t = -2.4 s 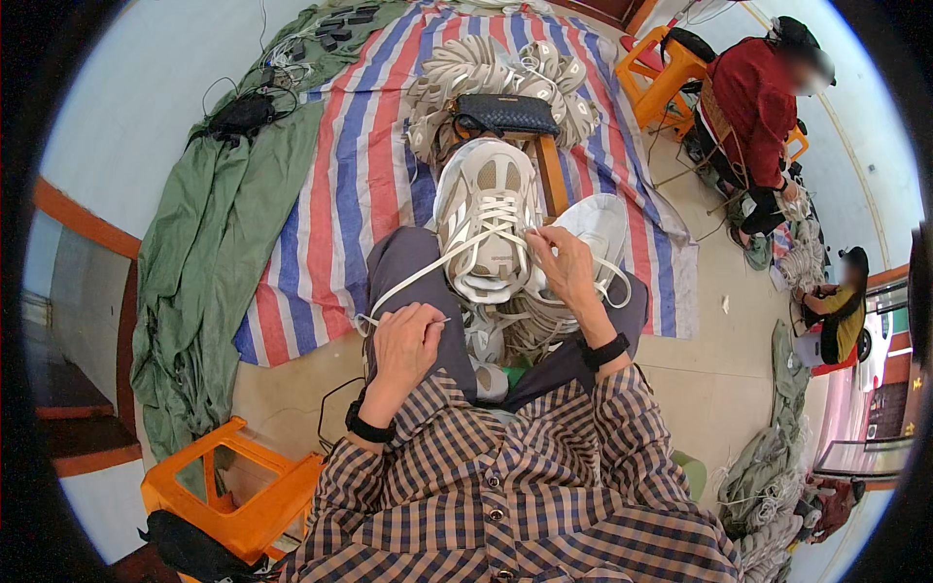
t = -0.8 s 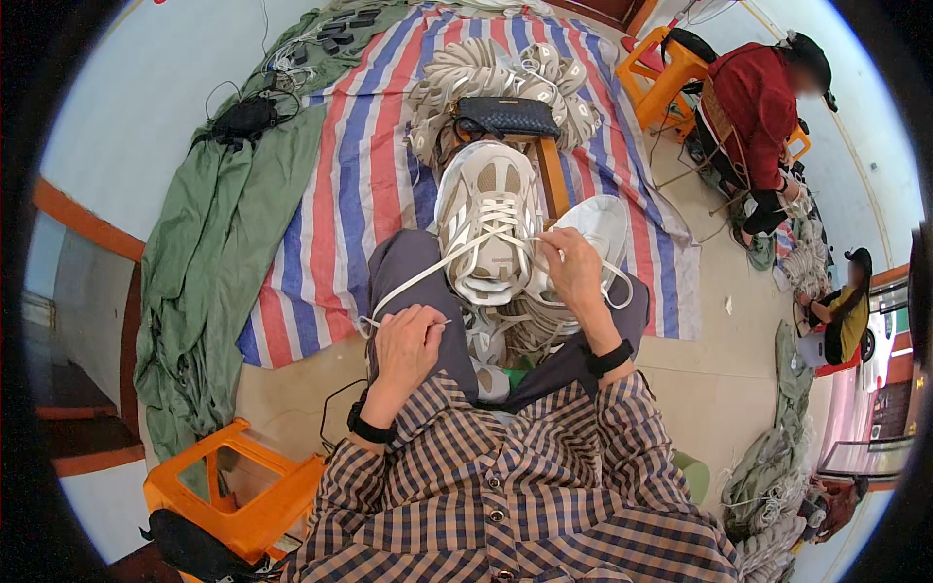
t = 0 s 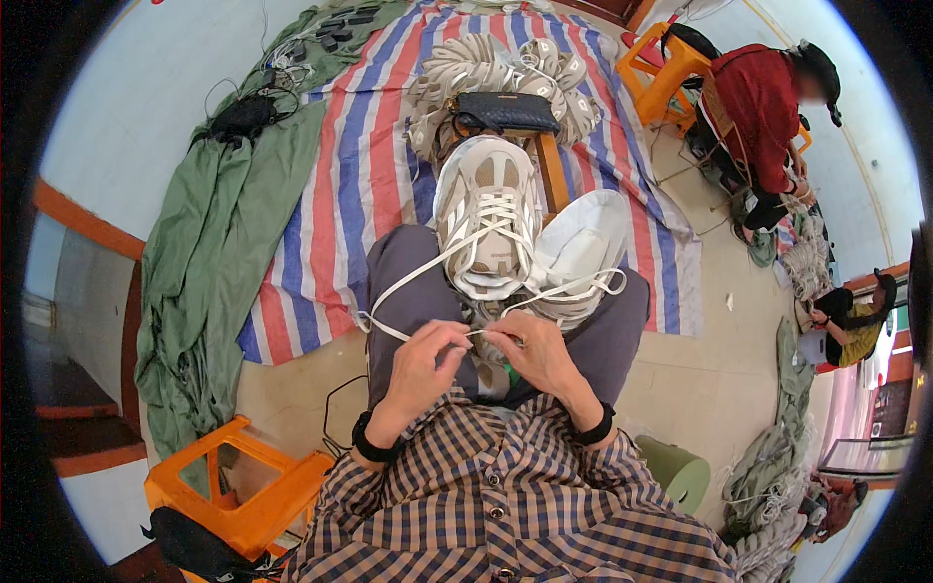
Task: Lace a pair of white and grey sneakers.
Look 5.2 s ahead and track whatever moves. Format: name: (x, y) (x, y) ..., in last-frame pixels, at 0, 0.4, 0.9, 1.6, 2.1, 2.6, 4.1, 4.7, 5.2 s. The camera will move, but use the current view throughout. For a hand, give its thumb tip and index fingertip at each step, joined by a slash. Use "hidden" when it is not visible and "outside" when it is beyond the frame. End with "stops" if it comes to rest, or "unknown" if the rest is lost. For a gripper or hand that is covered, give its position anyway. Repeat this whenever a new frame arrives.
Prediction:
left hand: (458, 347)/(460, 340) (475, 354)/(476, 344) (504, 327)/(506, 319) (498, 323)/(504, 324) (513, 347)/(514, 345) (512, 347)/(512, 345) (483, 299)/(487, 298) (526, 267)/(525, 266) (488, 256)/(493, 256)
right hand: (491, 336)/(492, 333) (498, 343)/(497, 340) (528, 326)/(528, 319) (519, 320)/(512, 314) (538, 225)/(536, 220) (534, 223)/(532, 212) (521, 226)/(521, 225) (517, 225)/(519, 225) (500, 219)/(500, 220)

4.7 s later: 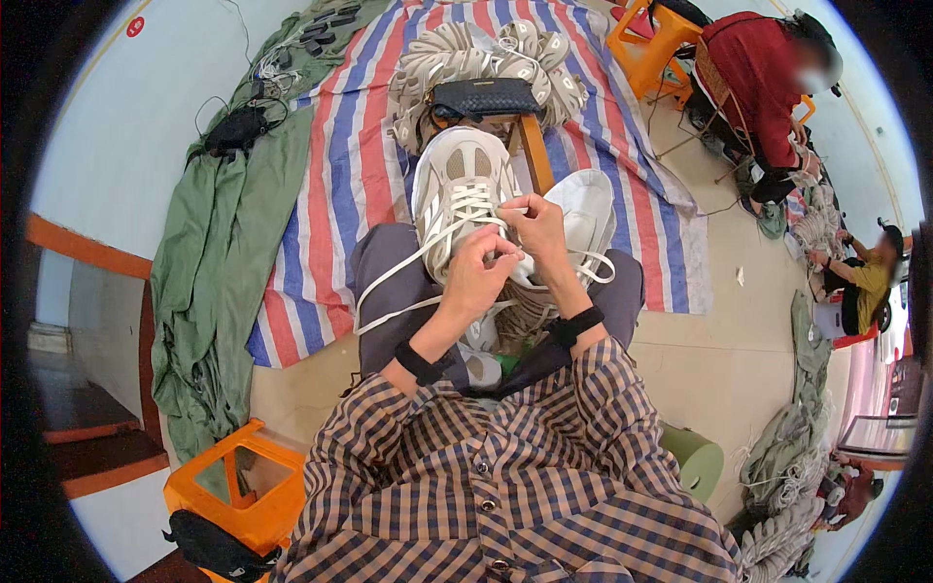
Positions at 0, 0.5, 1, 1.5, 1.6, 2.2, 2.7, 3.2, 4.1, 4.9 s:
left hand: (509, 255)/(510, 253) (471, 246)/(476, 246) (470, 253)/(475, 253) (462, 244)/(468, 242) (466, 243)/(472, 233) (495, 228)/(501, 225) (488, 228)/(495, 239) (487, 255)/(495, 257) (438, 222)/(436, 219) (445, 215)/(441, 216)
right hand: (500, 212)/(504, 211) (482, 208)/(483, 208) (482, 229)/(493, 209) (492, 235)/(501, 205) (490, 232)/(498, 204) (506, 232)/(499, 205) (506, 241)/(503, 205) (508, 249)/(509, 211) (479, 242)/(472, 210) (484, 236)/(474, 208)

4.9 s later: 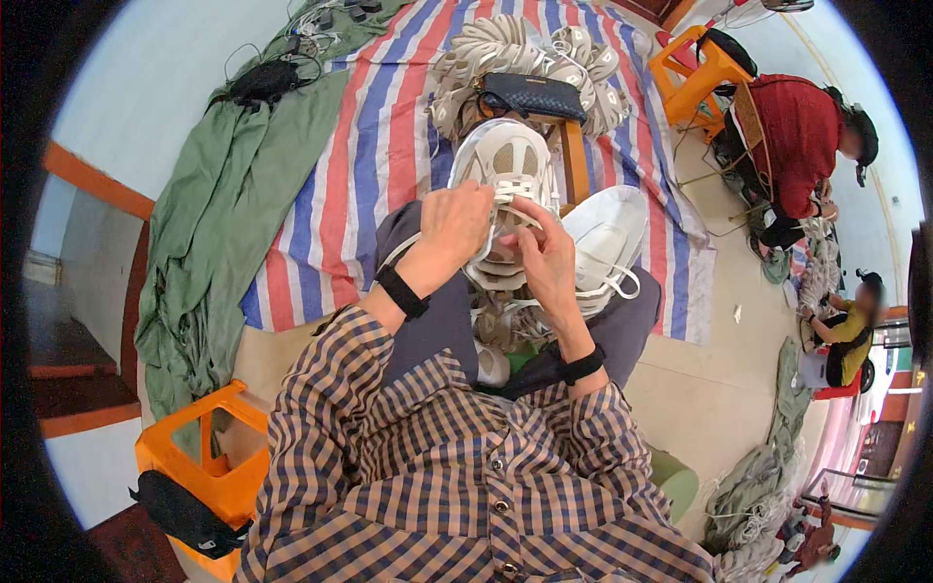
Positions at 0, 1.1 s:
left hand: (487, 203)/(481, 203) (470, 193)/(472, 180)
right hand: (523, 231)/(519, 202) (550, 224)/(547, 191)

